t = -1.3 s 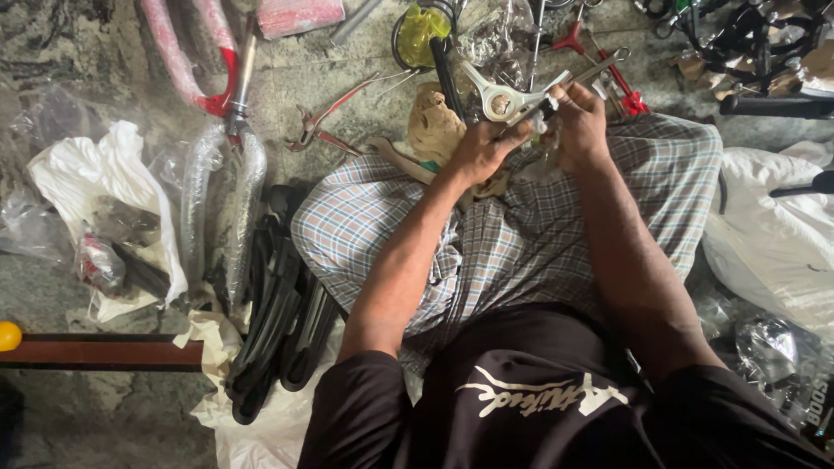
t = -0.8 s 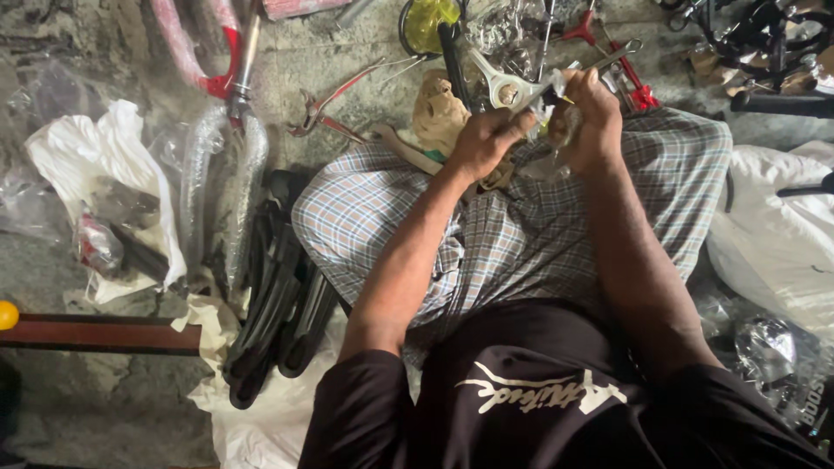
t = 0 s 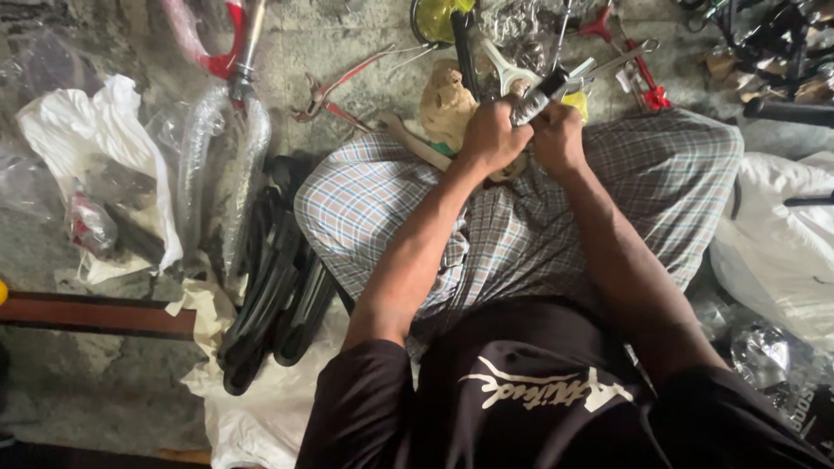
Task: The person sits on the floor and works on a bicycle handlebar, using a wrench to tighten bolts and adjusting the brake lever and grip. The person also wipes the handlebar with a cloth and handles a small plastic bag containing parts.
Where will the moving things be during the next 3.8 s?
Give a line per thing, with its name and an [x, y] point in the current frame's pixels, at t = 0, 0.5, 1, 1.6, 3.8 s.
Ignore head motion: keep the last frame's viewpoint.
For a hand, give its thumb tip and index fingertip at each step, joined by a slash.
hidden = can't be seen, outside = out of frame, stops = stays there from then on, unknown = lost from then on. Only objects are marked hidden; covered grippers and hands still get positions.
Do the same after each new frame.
black metal handlebar stem: [540, 96] [567, 90] [524, 88] [491, 55] hidden
clear plastic sleeve: [526, 108] [530, 126] [369, 14] hidden hidden
small translucent plastic bag: [565, 139] [568, 131] [533, 125] [563, 71] hidden
left hand: [525, 118]/[517, 113] [525, 127]/[526, 112] [402, 28]/[399, 28] [515, 86]/[509, 70] [737, 297]/[746, 288]
right hand: [532, 106]/[529, 102] [614, 62]/[607, 67] [562, 61]/[551, 71] [587, 66]/[579, 65] unknown

